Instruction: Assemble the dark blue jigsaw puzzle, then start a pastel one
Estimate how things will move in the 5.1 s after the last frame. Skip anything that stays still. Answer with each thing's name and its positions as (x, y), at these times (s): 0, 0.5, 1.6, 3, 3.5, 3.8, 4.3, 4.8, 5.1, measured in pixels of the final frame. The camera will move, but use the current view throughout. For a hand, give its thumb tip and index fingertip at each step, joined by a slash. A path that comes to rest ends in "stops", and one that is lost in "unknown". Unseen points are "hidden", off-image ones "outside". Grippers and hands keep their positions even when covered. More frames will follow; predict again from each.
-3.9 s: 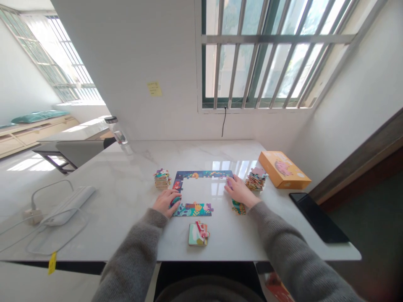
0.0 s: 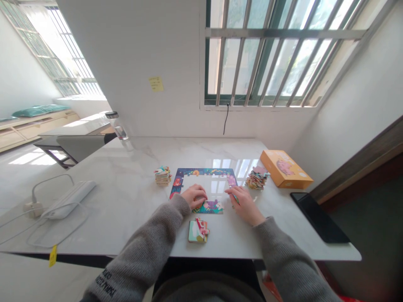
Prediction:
white and teal edge piece: (162, 170) (162, 170) (172, 177) (224, 206) (224, 206) (224, 207) (225, 205) (228, 207) (228, 207)
left hand: (206, 200)/(207, 201) (182, 180)/(186, 179) (173, 181)/(173, 177) (200, 204)/(201, 203) (199, 204)/(201, 204) (200, 203)/(202, 204) (216, 212)/(221, 211) (226, 222)/(233, 215) (225, 222)/(232, 215)
right hand: (231, 194)/(225, 194) (226, 199)/(221, 199) (225, 198)/(220, 197) (234, 211)/(229, 208) (235, 212)/(230, 209) (235, 213)/(230, 210) (242, 212)/(235, 209) (241, 214)/(235, 213) (241, 215)/(234, 209)

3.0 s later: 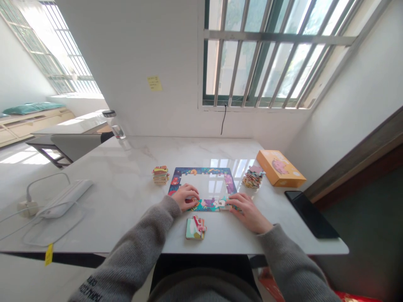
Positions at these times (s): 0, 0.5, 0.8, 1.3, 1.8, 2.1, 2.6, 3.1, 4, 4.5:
purple and teal edge piece: (210, 205) (210, 205) (210, 205) hidden hidden hidden hidden hidden (210, 203) (209, 196)
white and teal edge piece: (220, 204) (221, 204) (221, 204) (222, 203) (225, 205) (225, 205) (225, 205) (221, 204) (220, 203) (219, 195)
left hand: (197, 202)/(198, 201) (197, 202)/(199, 202) (197, 201)/(200, 202) (213, 210)/(218, 209) (222, 219)/(229, 212) (221, 219)/(229, 213) (222, 220)/(230, 212) (210, 216)/(217, 211) (165, 209)/(169, 206) (170, 200)/(173, 198)
right hand: (231, 208)/(226, 205) (231, 210)/(227, 206) (231, 210)/(227, 207) (238, 209)/(232, 206) (237, 211)/(232, 210) (237, 212)/(230, 207) (237, 212)/(230, 207) (236, 214)/(229, 206) (238, 209)/(228, 206) (236, 198)/(227, 195)

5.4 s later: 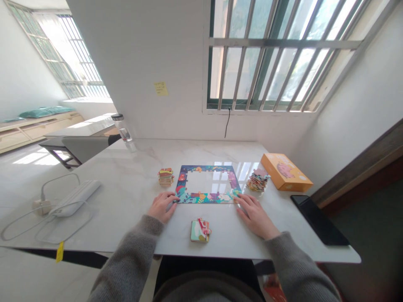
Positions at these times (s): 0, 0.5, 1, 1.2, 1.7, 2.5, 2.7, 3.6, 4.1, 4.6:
reddish brown puzzle piece: hidden hidden (260, 173) (260, 173) (260, 173) (210, 193) (210, 195) (210, 194) (214, 198) (212, 193)
left hand: (174, 203)/(178, 200) (175, 205)/(179, 201) (175, 206)/(179, 202) (175, 205)/(179, 201) (181, 204)/(186, 201) (206, 200)/(209, 190) (206, 203)/(208, 192) (209, 203)/(207, 192) (208, 204)/(212, 193) (206, 197)/(206, 192)
right hand: (239, 208)/(233, 198) (240, 208)/(234, 201) (242, 207)/(235, 199) (257, 188)/(253, 184) (262, 175)/(262, 172) (213, 200)/(210, 188) (215, 200)/(213, 184) (216, 194)/(213, 185) (218, 193)/(214, 184) (215, 201)/(213, 186)

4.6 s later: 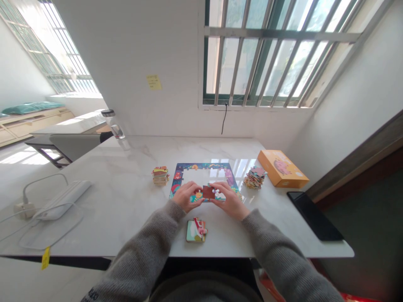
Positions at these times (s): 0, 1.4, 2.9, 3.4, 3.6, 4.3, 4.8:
reddish brown puzzle piece: (208, 192) (206, 196) (187, 189) (187, 190) (187, 193) (188, 189) (192, 192)
left hand: (202, 196)/(202, 191) (205, 203)/(202, 188) (171, 195)/(178, 195) (183, 198)/(182, 182) (185, 201)/(186, 185) (188, 198)/(185, 188) (187, 200)/(189, 184)
right hand: (211, 200)/(209, 185) (211, 196)/(207, 182) (192, 192)/(186, 190) (193, 195)/(188, 185) (193, 198)/(187, 186) (191, 189)/(191, 180) (192, 187)/(191, 185)

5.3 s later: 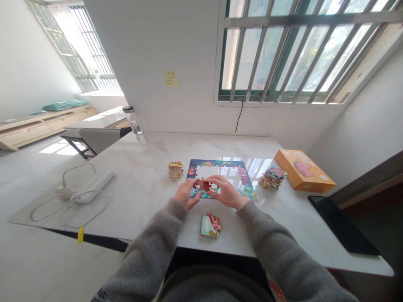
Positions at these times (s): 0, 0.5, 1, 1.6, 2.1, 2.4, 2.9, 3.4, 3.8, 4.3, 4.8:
reddish brown puzzle piece: hidden hidden hidden hidden (275, 172) (275, 172) (276, 172) (243, 182) (218, 187) stops
left hand: (199, 192)/(200, 179) (187, 189)/(193, 190) (188, 190)/(193, 190) (194, 194)/(199, 187) (194, 194)/(199, 187) (195, 194)/(199, 187) (195, 194)/(199, 187) (195, 193)/(198, 187) (212, 195)/(215, 178) (213, 198)/(214, 186) (212, 196)/(214, 183)
right hand: (207, 192)/(204, 181) (203, 187)/(199, 182) (202, 187)/(198, 185) (203, 193)/(196, 185) (218, 186)/(212, 181) (280, 174)/(275, 169) (279, 175)/(279, 172) (246, 188)/(245, 178) (223, 195)/(222, 181) (225, 197)/(220, 189) (224, 197)/(221, 189)

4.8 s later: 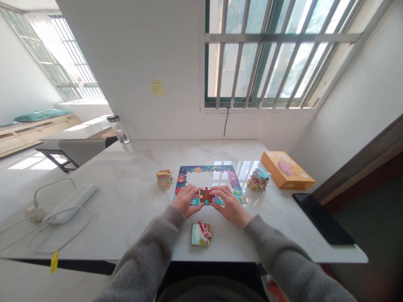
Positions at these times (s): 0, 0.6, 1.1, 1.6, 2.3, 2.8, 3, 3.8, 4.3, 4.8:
reddish brown puzzle piece: (206, 195) (201, 189) (202, 190) (210, 188) (200, 188) (200, 189) (199, 188) (201, 187) (196, 180) (190, 181)
left hand: (201, 202)/(203, 190) (198, 196)/(198, 184) (199, 197)/(198, 185) (194, 194)/(196, 185) (183, 193)/(189, 193) (184, 193)/(190, 193) (187, 195)/(192, 192) (188, 196)/(193, 193) (180, 193)/(186, 190) (184, 195)/(188, 188)
right hand: (213, 202)/(209, 195) (205, 197)/(202, 187) (208, 196)/(205, 185) (214, 194)/(212, 187) (204, 191)/(200, 190) (203, 193)/(198, 192) (204, 192)/(198, 192) (203, 193)/(204, 186) (201, 178)/(198, 175) (194, 178)/(192, 176)

